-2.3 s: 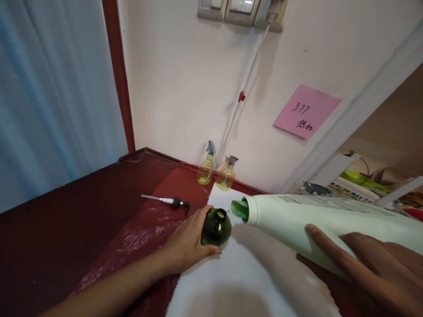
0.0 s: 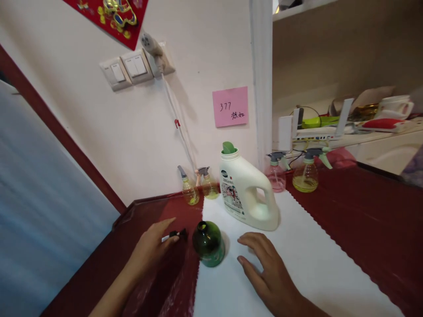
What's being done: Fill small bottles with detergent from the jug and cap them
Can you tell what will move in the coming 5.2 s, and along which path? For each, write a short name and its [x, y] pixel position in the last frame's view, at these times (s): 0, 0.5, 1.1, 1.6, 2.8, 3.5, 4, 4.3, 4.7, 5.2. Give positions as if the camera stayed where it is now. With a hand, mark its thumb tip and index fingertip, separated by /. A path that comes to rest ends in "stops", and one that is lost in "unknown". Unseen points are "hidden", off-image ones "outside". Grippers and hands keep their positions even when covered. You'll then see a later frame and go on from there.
round dark green bottle: [209, 244] [209, 244] [209, 244] [209, 244] [206, 246] [206, 246] [206, 245] [206, 246] [206, 246] [218, 251]
black pump cap with white tube: [174, 235] [166, 218] [182, 196] [199, 221] [204, 228] [205, 226] [206, 226] [208, 226] [206, 226] [220, 229]
left hand: [176, 235]/[176, 219] [171, 221]/[171, 213] [185, 195]/[183, 187] [202, 224]/[200, 215] [212, 238]/[200, 219] [212, 240]/[198, 217] [213, 239]/[198, 217] [211, 241]/[198, 218] [212, 242]/[198, 217] [184, 227]/[187, 221]
right hand: [245, 257]/[239, 243] [246, 259]/[237, 248] [245, 261]/[236, 249] [245, 260]/[236, 250] [202, 231]/[203, 224] [202, 236]/[201, 215] [204, 234]/[202, 222] [202, 234]/[206, 219] [201, 232]/[205, 225] unknown

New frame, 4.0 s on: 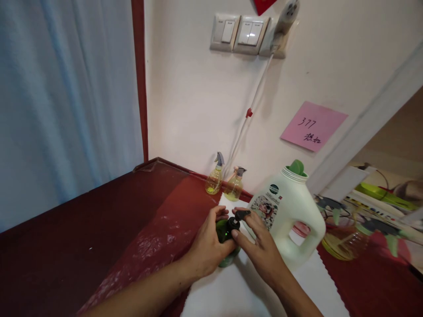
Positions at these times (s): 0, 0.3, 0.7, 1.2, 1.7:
round dark green bottle: [227, 240] [226, 241] [225, 241] [241, 255] [259, 272]
black pump cap with white tube: [234, 223] [233, 223] [233, 223] [248, 234] [265, 247]
left hand: [235, 239]/[225, 209] [232, 240]/[225, 209] [232, 241]/[225, 209] [213, 210]/[212, 205] [216, 204]/[206, 197]

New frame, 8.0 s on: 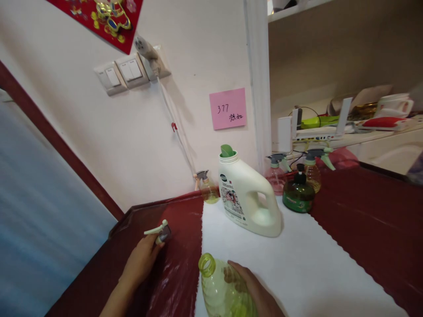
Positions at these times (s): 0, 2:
yellow translucent spray bottle: [223, 291] [206, 241]
left hand: [163, 241]/[164, 233] [210, 247]/[200, 221]
right hand: [233, 311]/[225, 263] [256, 255]/[258, 221]

